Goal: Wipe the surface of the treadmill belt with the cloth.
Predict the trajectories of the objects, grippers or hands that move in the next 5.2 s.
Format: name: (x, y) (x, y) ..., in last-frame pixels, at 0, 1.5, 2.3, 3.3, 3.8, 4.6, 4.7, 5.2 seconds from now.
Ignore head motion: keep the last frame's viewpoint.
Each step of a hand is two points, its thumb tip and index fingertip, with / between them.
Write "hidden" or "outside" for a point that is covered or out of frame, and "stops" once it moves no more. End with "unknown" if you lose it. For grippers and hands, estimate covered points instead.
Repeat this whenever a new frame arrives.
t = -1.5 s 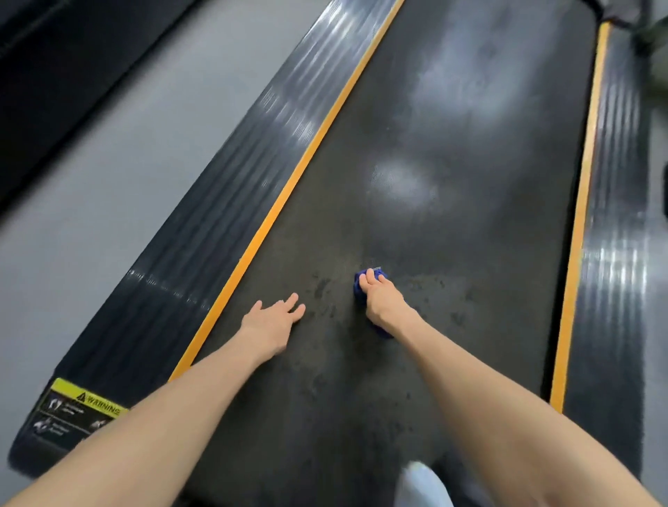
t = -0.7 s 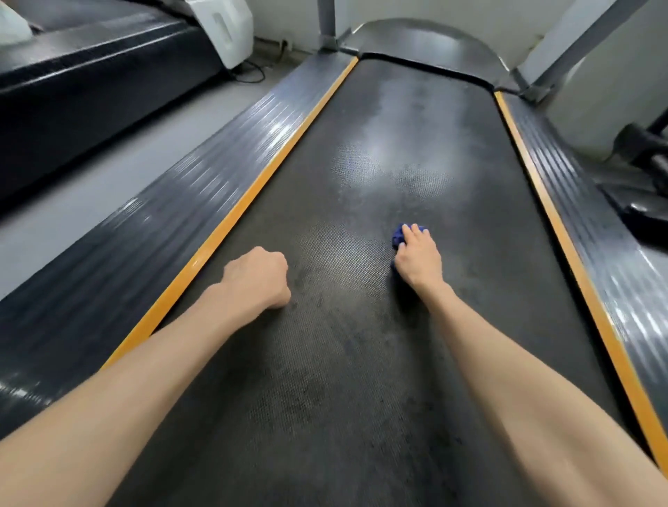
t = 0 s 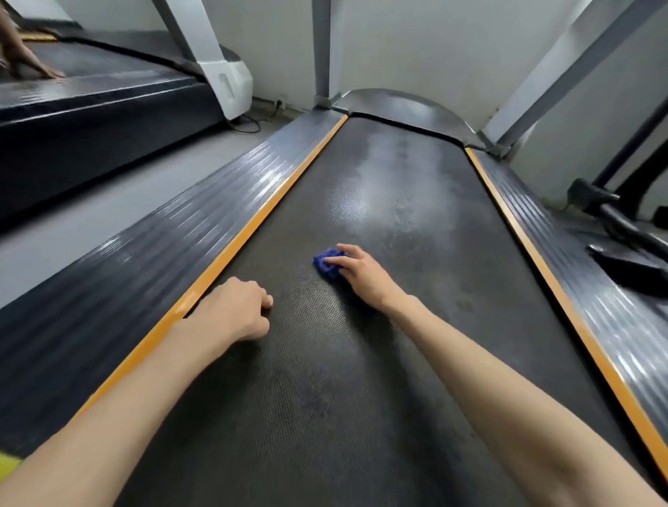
blue cloth: (329, 263) (363, 277) (478, 303) (441, 339) (436, 394) (518, 342) (474, 354) (419, 277)
left hand: (260, 317)/(275, 297) (323, 288)/(322, 275) (373, 333)/(399, 319) (375, 334)/(394, 319) (354, 363)/(387, 345) (376, 377)/(393, 364) (384, 365)/(400, 351) (398, 370)/(374, 335)
right hand: (340, 269)/(329, 263) (383, 297)/(364, 270) (490, 324)/(470, 291) (462, 357)/(435, 338) (470, 429)/(433, 393) (529, 369)/(513, 329) (507, 381)/(473, 345) (429, 291)/(413, 276)

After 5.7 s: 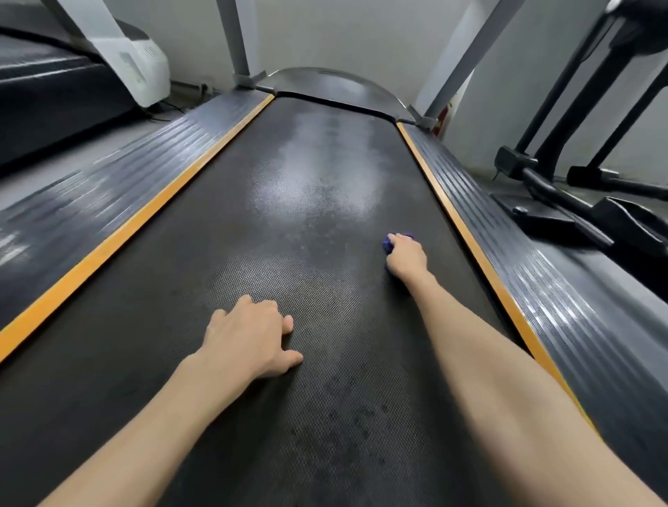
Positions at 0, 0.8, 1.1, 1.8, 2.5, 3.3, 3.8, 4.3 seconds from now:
blue cloth: (392, 245) (482, 343) (473, 338) (378, 343) (382, 308) (400, 283) (330, 283) (201, 296)
left hand: (308, 349)/(292, 317) (297, 344)/(295, 309) (294, 345)/(293, 314) (271, 347)/(284, 336) (242, 344)/(277, 342) (232, 346)/(276, 340) (154, 337)/(194, 326) (32, 370)/(88, 340)
right hand: (395, 253)/(390, 243) (489, 376)/(480, 324) (483, 367)/(472, 315) (402, 372)/(372, 341) (390, 320)/(378, 297) (403, 306)/(399, 276) (332, 307)/(326, 274) (231, 313)/(196, 283)

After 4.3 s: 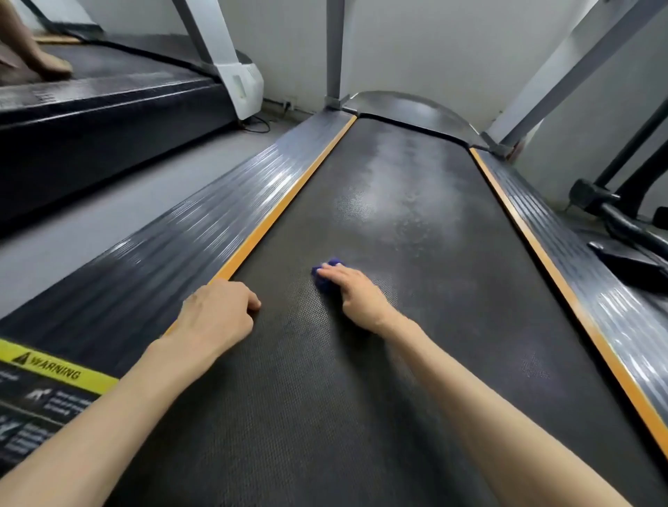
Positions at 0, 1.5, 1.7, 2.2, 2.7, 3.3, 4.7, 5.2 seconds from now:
blue cloth: (327, 276) (265, 297) (256, 300) (316, 315) (359, 329) (405, 382) (388, 339) (417, 390)
left hand: (237, 305)/(262, 293) (195, 338)/(224, 342) (179, 332)/(216, 345) (201, 331)/(236, 346) (257, 337)/(286, 358) (323, 330)/(354, 339) (346, 336)/(376, 362) (347, 330)/(373, 354)
right hand: (348, 293)/(322, 266) (284, 304)/(259, 290) (272, 309)/(250, 291) (334, 333)/(312, 319) (375, 350)/(354, 314) (431, 412)/(397, 379) (403, 361)/(383, 326) (420, 419)/(404, 395)

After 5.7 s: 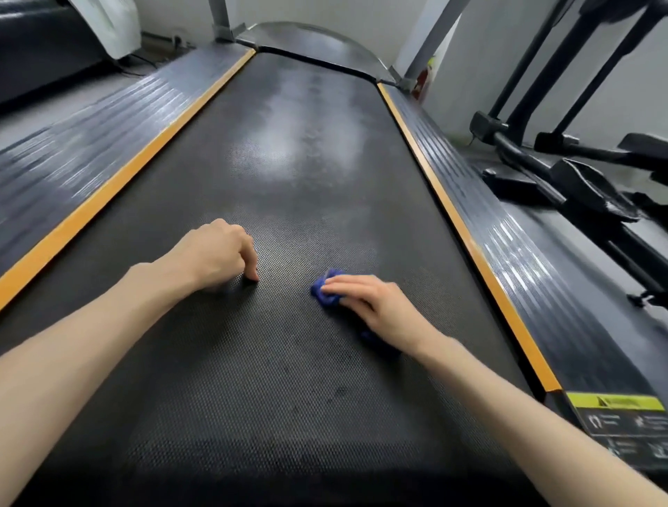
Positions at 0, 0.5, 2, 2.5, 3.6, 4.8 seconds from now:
blue cloth: (330, 291) (353, 306) (422, 324) (441, 305) (336, 306) (151, 281)
left hand: (227, 258)/(254, 280) (272, 265)/(299, 272) (281, 273)/(315, 282) (285, 275)/(316, 282) (190, 295)/(234, 289) outside/(45, 376)
right hand: (345, 298)/(330, 289) (369, 313)/(350, 298) (439, 345)/(415, 314) (450, 322)/(440, 284) (358, 320)/(332, 288) (164, 291)/(140, 274)

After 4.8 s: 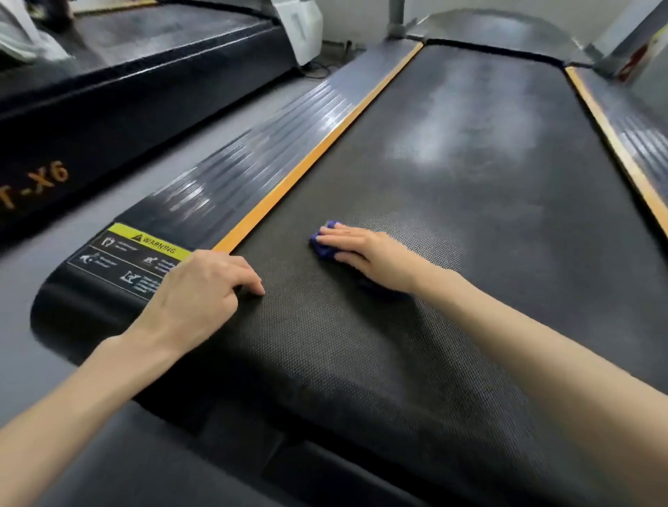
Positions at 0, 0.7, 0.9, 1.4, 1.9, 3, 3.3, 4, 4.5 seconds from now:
blue cloth: (328, 243) (247, 281) (300, 218) (434, 272) (392, 284) (336, 218) (285, 236) (309, 201) (337, 269)
left hand: (220, 287)/(260, 293) (204, 298)/(238, 299) (207, 300)/(233, 307) (242, 285)/(261, 281) (230, 279)/(264, 291) (211, 294)/(251, 293) (208, 295)/(247, 289) (224, 291)/(251, 289) (212, 310)/(256, 291)
right hand: (336, 253)/(320, 236) (256, 302)/(225, 286) (306, 225)/(291, 210) (433, 294)/(434, 249) (397, 320)/(395, 275) (344, 221)/(327, 206) (302, 237)/(278, 232) (315, 207)/(297, 198) (330, 251)/(322, 239)

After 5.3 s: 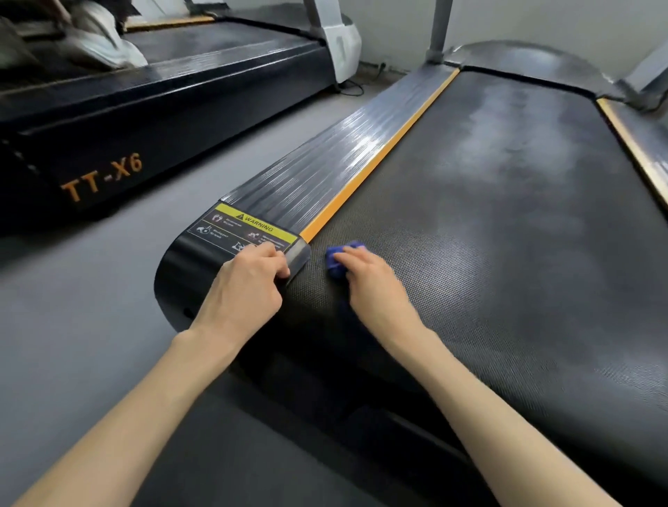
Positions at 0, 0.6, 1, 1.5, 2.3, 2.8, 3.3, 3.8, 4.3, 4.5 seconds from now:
blue cloth: (340, 260) (352, 252) (459, 300) (490, 296) (525, 310) (501, 312) (625, 322) (582, 263) (655, 286) outside
left hand: (261, 273)/(283, 269) (268, 272)/(285, 270) (276, 277)/(286, 271) (354, 302)/(383, 299) (387, 299)/(396, 315) (383, 298)/(391, 307) (514, 310)/(537, 313) (561, 302)/(563, 296) (573, 301)/(562, 293) (572, 299)/(562, 293)
right hand: (354, 277)/(340, 254) (355, 265)/(345, 255) (462, 316)/(467, 293) (484, 312)/(505, 273) (531, 336)/(519, 317) (509, 340)/(494, 312) (637, 340)/(623, 296) (603, 282)/(581, 255) (661, 310)/(656, 271) outside

